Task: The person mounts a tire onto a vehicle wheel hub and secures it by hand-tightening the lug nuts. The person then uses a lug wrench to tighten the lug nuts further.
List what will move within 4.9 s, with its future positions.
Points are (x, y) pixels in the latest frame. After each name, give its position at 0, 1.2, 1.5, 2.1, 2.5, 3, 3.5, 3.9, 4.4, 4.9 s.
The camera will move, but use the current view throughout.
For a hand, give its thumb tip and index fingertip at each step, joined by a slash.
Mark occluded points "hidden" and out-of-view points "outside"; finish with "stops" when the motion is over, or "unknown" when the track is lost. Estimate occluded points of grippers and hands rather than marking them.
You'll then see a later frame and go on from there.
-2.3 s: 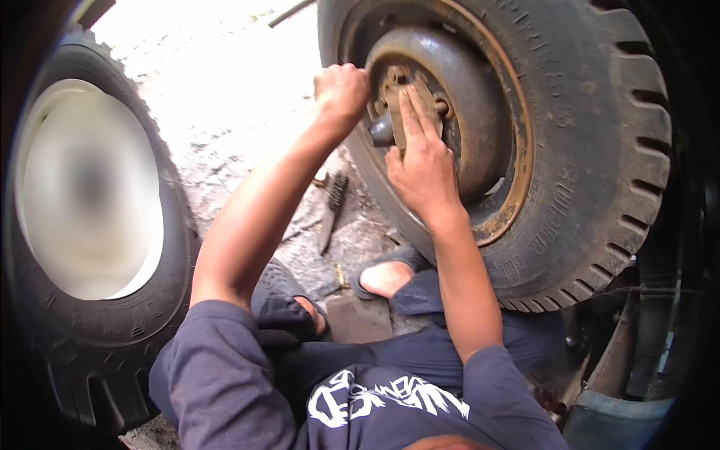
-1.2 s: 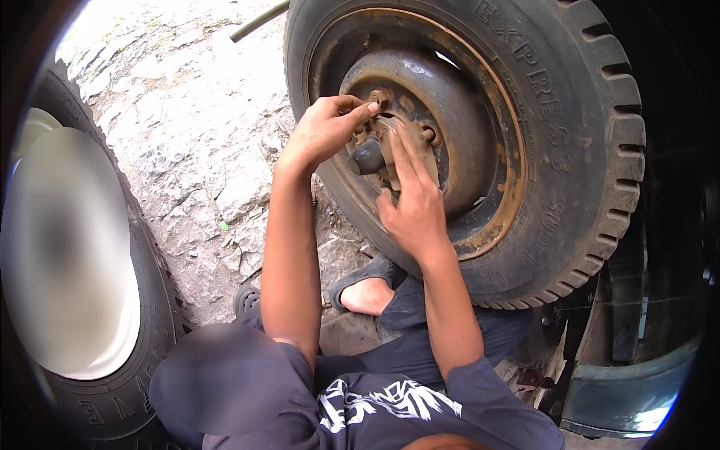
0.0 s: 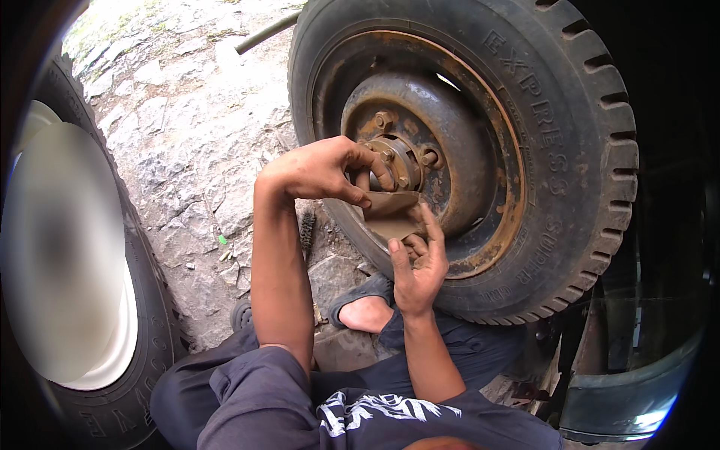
brown piece of sandpaper: (393, 214) (401, 216) (413, 223) (418, 233) (418, 235) (416, 234) (404, 229) (401, 236) (414, 223) (367, 239)
left hand: (360, 207)/(380, 187) (412, 209)/(399, 198) (429, 203)/(404, 196) (434, 217)/(427, 210) (437, 217)/(409, 205) (426, 221)/(425, 211) (414, 222)/(416, 213) (400, 224)/(402, 210) (417, 230)/(415, 221) (360, 224)/(358, 225)
right hand: (394, 237)/(424, 204) (392, 227)/(406, 208) (419, 224)/(417, 211) (432, 228)/(424, 219) (429, 226)/(432, 211) (425, 230)/(431, 217) (410, 235)/(416, 220) (406, 232)/(409, 219) (407, 240)/(416, 231) (372, 250)/(383, 236)

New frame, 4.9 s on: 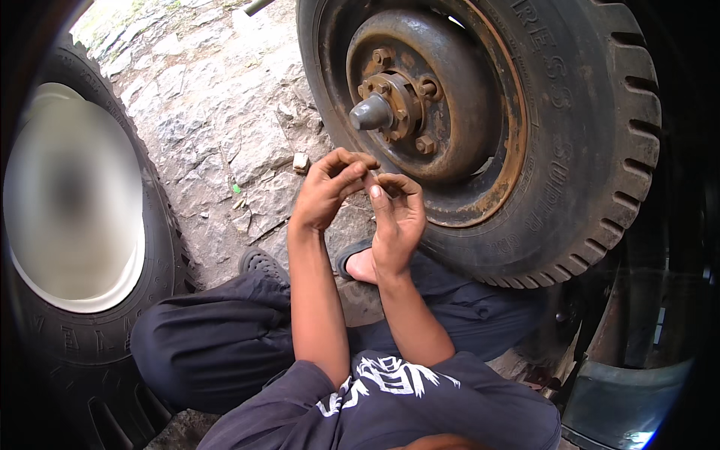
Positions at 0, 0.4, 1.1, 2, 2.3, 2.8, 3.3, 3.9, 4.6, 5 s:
brown piece of sandpaper: (370, 180) (367, 147) (368, 128) (374, 131) (371, 126) (364, 109) (361, 90) (358, 95) (363, 109) hidden
left hand: (363, 164)/(363, 166) (368, 144)/(372, 147) (374, 122)/(370, 125) (379, 124)/(374, 128) (378, 122)/(372, 126) (371, 105)/(364, 109) (365, 88)/(359, 94) (365, 91)/(358, 95) (371, 103)/(364, 107) (366, 96)/(353, 96)
right hand: (374, 191)/(387, 177) (447, 224)/(426, 203) (437, 209)/(418, 193) (486, 205)/(473, 185) (492, 203)/(481, 183) (492, 200)/(483, 181) (489, 202)/(477, 188) (482, 196)/(468, 181) (383, 108)/(381, 92) (320, 105)/(336, 99)

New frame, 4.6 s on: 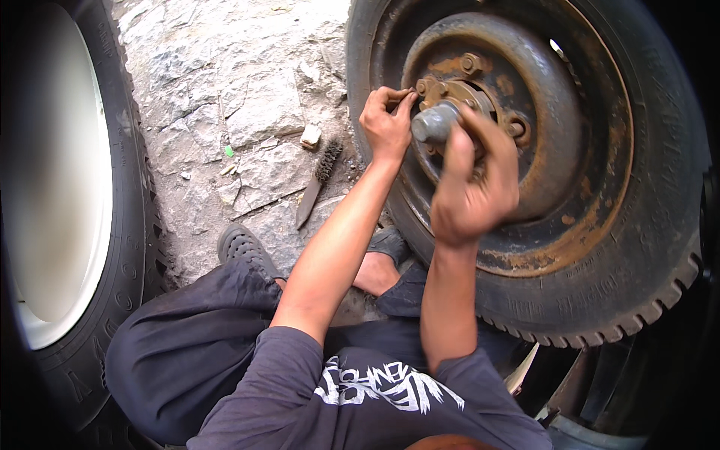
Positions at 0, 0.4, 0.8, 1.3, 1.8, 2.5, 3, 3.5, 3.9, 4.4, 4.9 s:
brown piece of sandpaper: (402, 98) hidden hidden hidden (401, 82) (405, 116) (406, 90) (406, 89) (410, 128) (416, 144) (418, 148)
left hand: (412, 94)/(403, 95) (410, 85)/(393, 78) (412, 131)/(403, 132) (400, 121)/(394, 121) (411, 81)/(402, 82) (416, 116)/(404, 118) (416, 86)/(404, 94) (412, 83)/(403, 89) (420, 127)/(409, 133) (425, 138)/(415, 146) (426, 143)/(417, 152)
right hand: (463, 129)/(467, 109) (368, 85)/(386, 82) (380, 85)/(378, 87) (424, 86)/(417, 72) (420, 96)/(419, 82) (424, 92)/(427, 81) (442, 81)/(443, 66) (444, 82)/(440, 66) (446, 86)/(439, 71) stops

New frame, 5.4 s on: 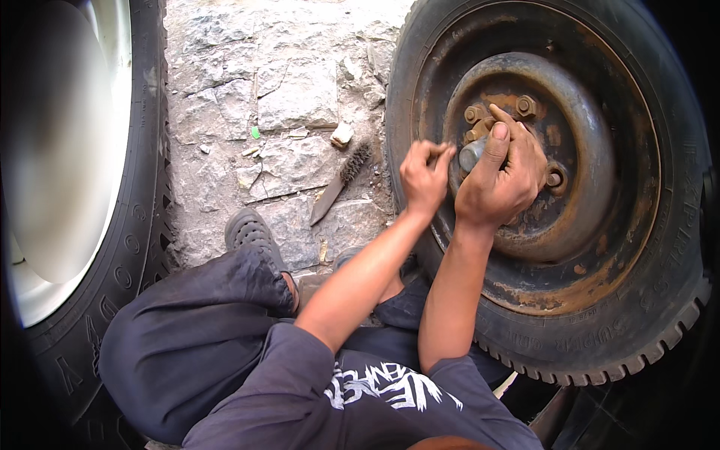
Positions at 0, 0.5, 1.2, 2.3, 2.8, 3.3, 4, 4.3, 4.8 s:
brown piece of sandpaper: (444, 150) (455, 103) (432, 127) (475, 76) (466, 92) (443, 124) (450, 149) (448, 144) (450, 137)
left hand: (450, 149)/(439, 151) (464, 102)/(452, 105) (440, 126)/(435, 127) (484, 79)/(478, 74) (474, 95)/(468, 89) (450, 124)/(444, 123) (453, 150)/(452, 147) (450, 145)/(451, 142) (450, 138)/(449, 137)
right hand: (498, 121)/(495, 109) (501, 123)/(494, 109) (506, 129)/(496, 114) (504, 129)/(492, 116) (508, 129)/(496, 117) (511, 128)/(498, 115) (509, 128)/(496, 117) (505, 123)/(494, 115) (504, 124)/(492, 116)

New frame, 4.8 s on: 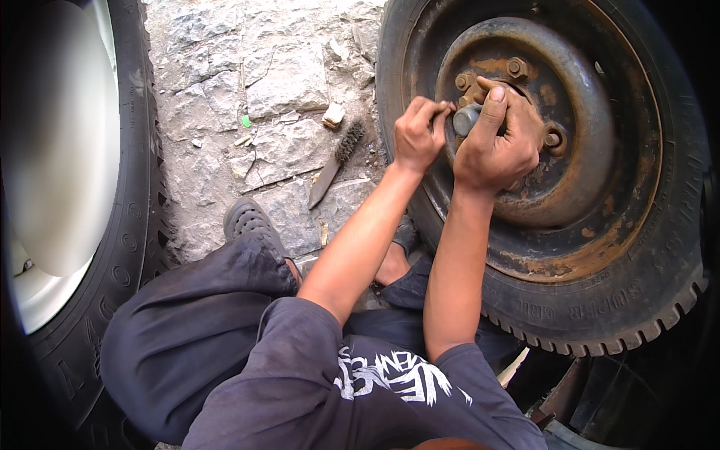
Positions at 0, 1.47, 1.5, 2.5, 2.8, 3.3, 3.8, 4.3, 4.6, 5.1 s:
brown piece of sandpaper: (444, 109) (436, 124) (436, 136) (410, 86) (424, 104) (527, 74) (545, 212) (559, 204) (592, 200) (596, 135)
left hand: (444, 110)/(444, 109) (448, 120)/(434, 127) (448, 133)/(434, 140) (422, 76)/(417, 74) (437, 95)/(429, 90) (531, 90)/(524, 68) (557, 213)/(546, 193) (563, 181)/(564, 168) (581, 187)/(577, 169) (594, 131)/(580, 64)
right hand: (497, 87)/(485, 81) (489, 92)/(482, 86) (489, 92)/(482, 86) (486, 89)/(478, 84) (482, 92)/(479, 85) (475, 203)/(507, 182) (534, 208)/(556, 191) (547, 228)/(578, 227) (516, 217)/(582, 206) (532, 159)/(599, 142)

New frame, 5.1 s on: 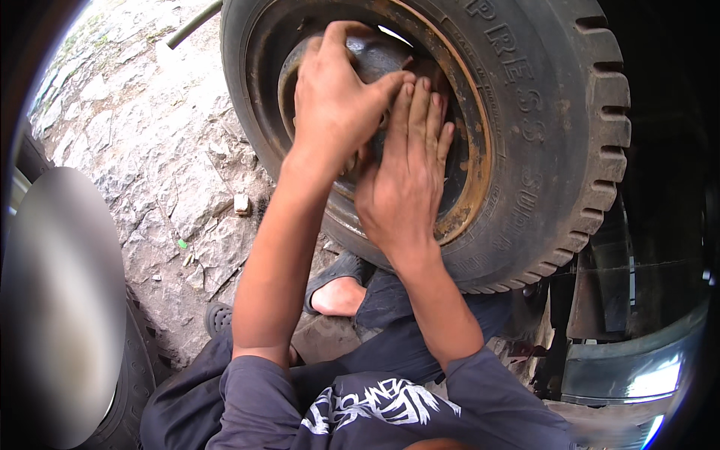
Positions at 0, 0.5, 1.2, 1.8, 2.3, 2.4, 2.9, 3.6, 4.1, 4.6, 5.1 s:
brown piece of sandpaper: (409, 81) (419, 77) hidden hidden hidden hidden hidden hidden hidden hidden (272, 118)
left hand: (408, 79)/(360, 36) (408, 72)/(333, 9) (381, 50)/(318, 14) (298, 74)/(267, 66) (282, 100)/(266, 98) (265, 104)/(255, 102) (266, 109)/(268, 102) (301, 108)/(300, 99) (296, 116)/(296, 103) (286, 124)/(298, 107) (230, 134)/(250, 111)
right hand: (367, 148)/(413, 84) (366, 140)/(424, 77) (362, 122)/(408, 62) (346, 89)/(381, 30) (329, 80)/(371, 30) (335, 90)/(375, 37) (338, 85)/(369, 33) (339, 108)/(386, 50) (339, 102)/(376, 48) (356, 72)/(358, 35) (293, 152)/(281, 119)

